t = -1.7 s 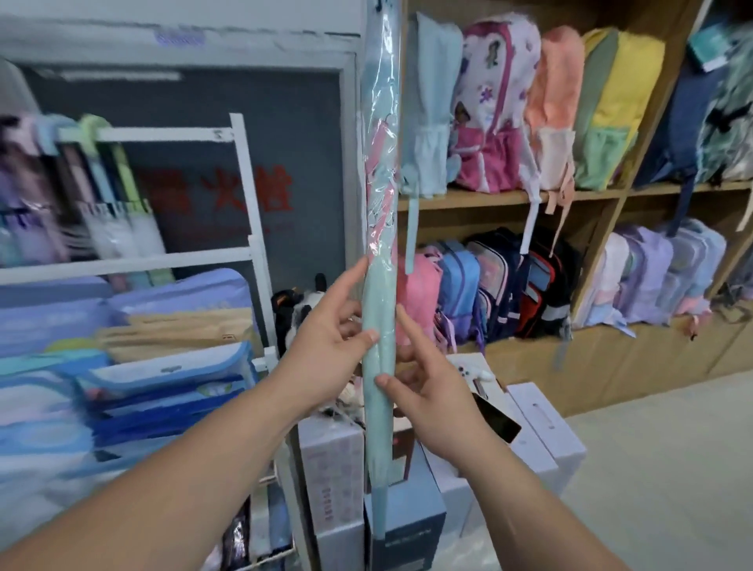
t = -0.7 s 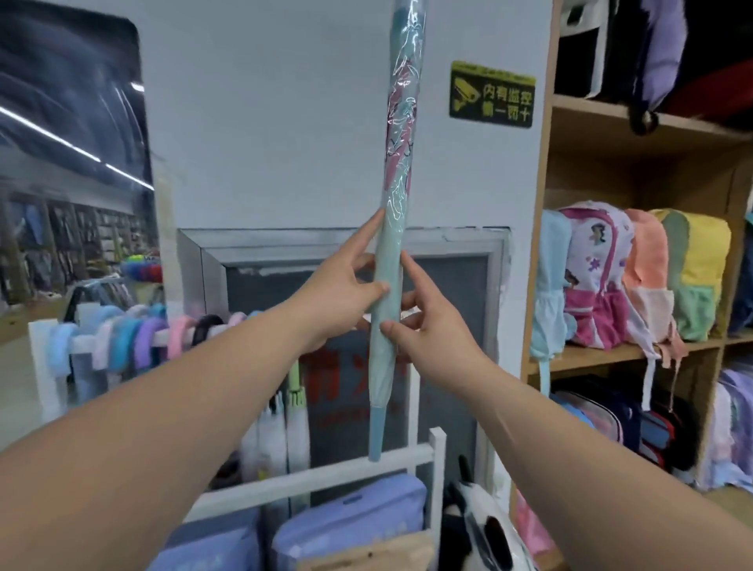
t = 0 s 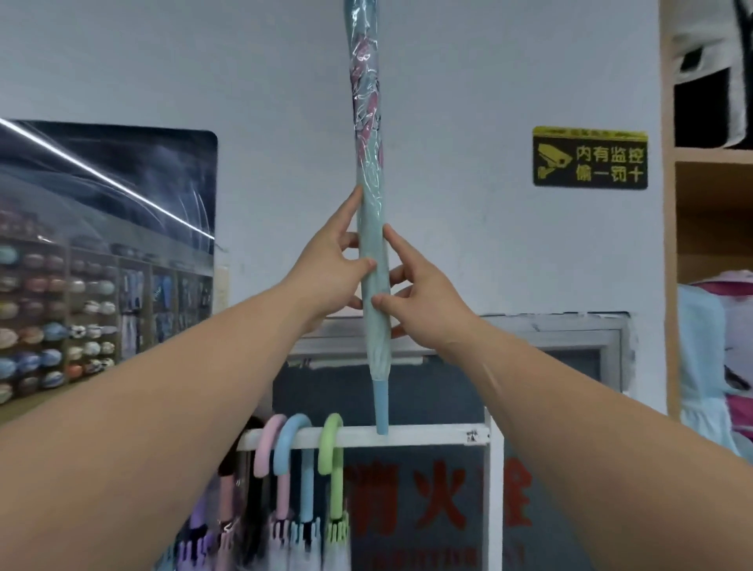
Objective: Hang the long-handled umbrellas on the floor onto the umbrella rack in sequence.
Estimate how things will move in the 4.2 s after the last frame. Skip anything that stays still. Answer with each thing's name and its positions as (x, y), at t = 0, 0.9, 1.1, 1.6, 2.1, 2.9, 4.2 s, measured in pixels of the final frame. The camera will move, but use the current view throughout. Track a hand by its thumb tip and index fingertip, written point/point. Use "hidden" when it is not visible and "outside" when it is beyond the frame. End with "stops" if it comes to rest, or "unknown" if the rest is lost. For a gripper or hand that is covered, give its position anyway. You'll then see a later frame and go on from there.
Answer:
mint umbrella with pink cartoon print: (367, 106) (366, 156) (367, 201) (366, 256) (377, 281) (371, 343) (365, 409)
left hand: (371, 264)/(364, 184) (362, 299)/(358, 228) (365, 332)/(360, 264) (367, 386)/(359, 314) (362, 356)/(360, 336) (364, 366)/(356, 327) (359, 372)/(357, 327)
right hand: (378, 294)/(383, 225) (368, 330)/(377, 267) (366, 363)/(378, 299) (372, 370)/(381, 321) (366, 383)/(388, 320) (367, 377)/(384, 321) (361, 381)/(370, 340)

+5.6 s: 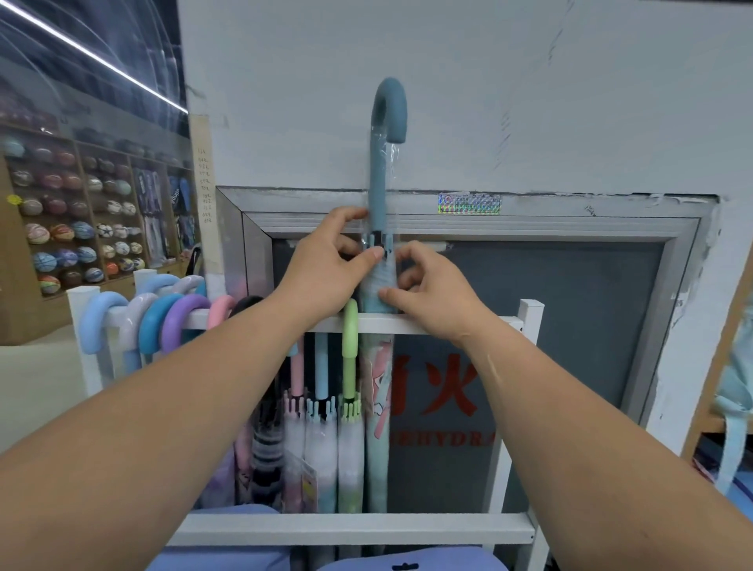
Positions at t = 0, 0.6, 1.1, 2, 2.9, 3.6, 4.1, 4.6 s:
mint umbrella with pink cartoon print: (378, 383) (377, 396) (380, 416) (368, 505) (350, 513) hidden hidden hidden
left hand: (379, 248)/(372, 215) (381, 272)/(378, 235) (384, 295)/(378, 262) (346, 324)/(349, 288) (372, 338)/(376, 282) outside unknown
right hand: (379, 291)/(389, 269) (425, 137)/(424, 120) (390, 197)/(386, 160) (372, 345)/(367, 304) (419, 352)/(428, 296) unknown

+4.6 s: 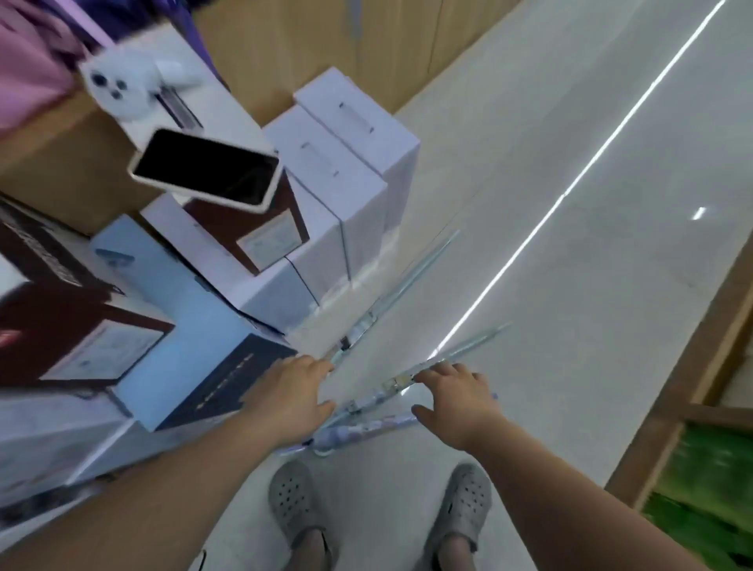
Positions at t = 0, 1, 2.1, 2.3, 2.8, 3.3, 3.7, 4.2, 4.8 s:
lavender umbrella with pink cartoon print: (374, 429) (382, 423) (481, 407) (582, 410) outside hidden hidden hidden hidden
left hand: (338, 396)/(332, 360) (376, 438)/(373, 427) (467, 434)/(466, 384) (558, 413)/(533, 339) outside unknown
right hand: (411, 403)/(413, 370) (417, 434)/(409, 419) (598, 484)/(564, 479) (731, 519)/(680, 513) outside unknown

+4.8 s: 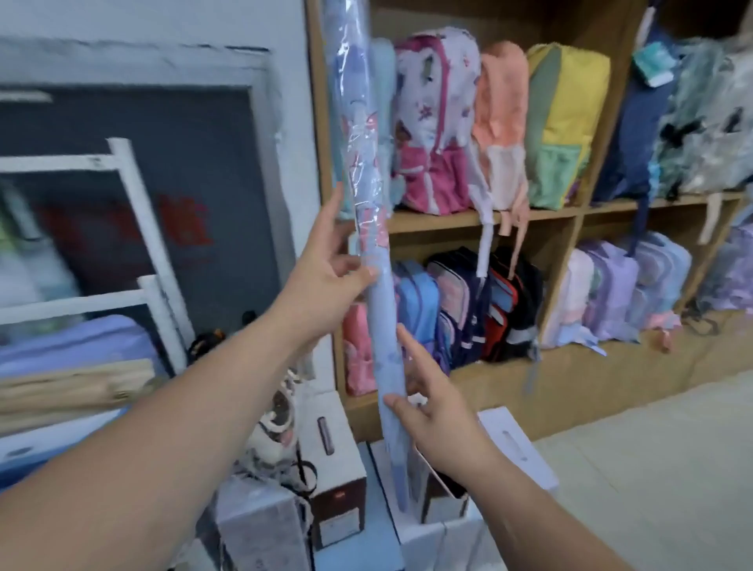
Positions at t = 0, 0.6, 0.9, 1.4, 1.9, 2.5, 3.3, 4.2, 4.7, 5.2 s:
lavender umbrella with pink cartoon print: (367, 182) outside outside outside outside outside outside outside outside outside
left hand: (372, 271)/(344, 189) (210, 229)/(154, 129) (76, 175)/outside outside outside outside outside (7, 107)/outside outside outside
right hand: (390, 391)/(399, 325) (219, 275)/(217, 196) (87, 228)/(70, 135) outside outside outside (22, 127)/(6, 48) outside outside outside

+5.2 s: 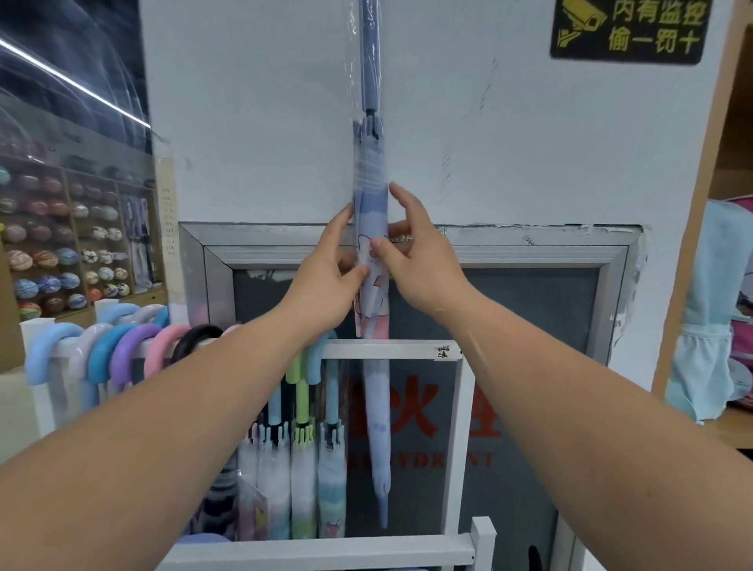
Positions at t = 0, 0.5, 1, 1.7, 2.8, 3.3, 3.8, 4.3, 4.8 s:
lavender umbrella with pink cartoon print: (374, 294) (369, 355) (372, 385) (373, 396) (359, 509) (357, 530) (363, 517) (363, 517) hidden
left hand: (367, 265)/(355, 202) (367, 253)/(357, 211) (376, 281)/(357, 226) (374, 299)/(361, 246) (317, 386)/(328, 317) (336, 393)/(332, 318) (353, 385)/(336, 296) outside/(611, 473) unknown
right hand: (376, 235)/(390, 181) (371, 288)/(393, 218) (381, 290)/(381, 250) (365, 144)/(376, 100) (360, 349)/(366, 298) (351, 378)/(351, 328) (384, 371)/(395, 315) outside unknown

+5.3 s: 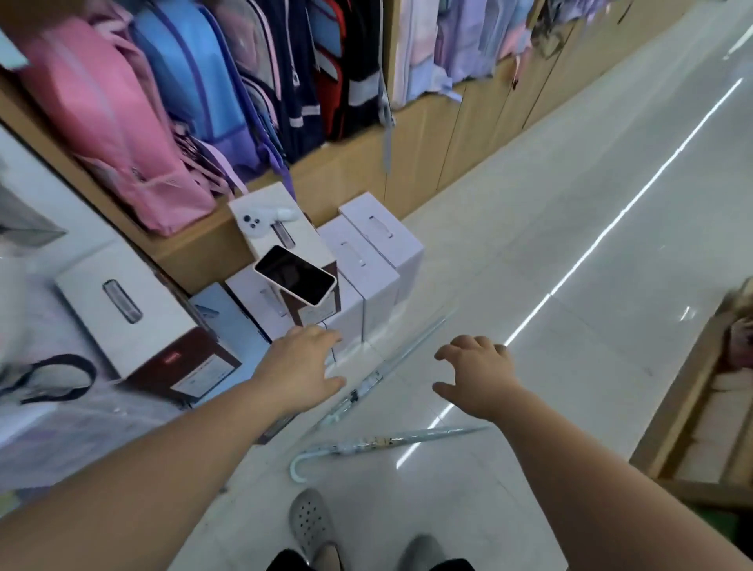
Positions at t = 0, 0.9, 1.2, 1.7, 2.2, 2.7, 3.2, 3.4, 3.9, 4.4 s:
mint umbrella with yellow cartoon print: (382, 443) (382, 443) (389, 446) (403, 449) (466, 424) (507, 313) (265, 129) (136, 39) outside hidden
left hand: (350, 375)/(342, 329) (399, 437)/(393, 422) (390, 449)/(388, 431) (400, 443)/(400, 436) (468, 407)/(459, 400) (513, 318)/(509, 288) (313, 191)/(284, 183) (270, 159)/(233, 96) unknown
right hand: (431, 382)/(434, 350) (430, 426)/(429, 416) (424, 435)/(420, 428) (437, 435)/(437, 434) (528, 424)/(528, 421) (623, 378)/(624, 371) (411, 254)/(411, 259) (327, 206)/(317, 210) (102, 258)/(92, 215) unknown

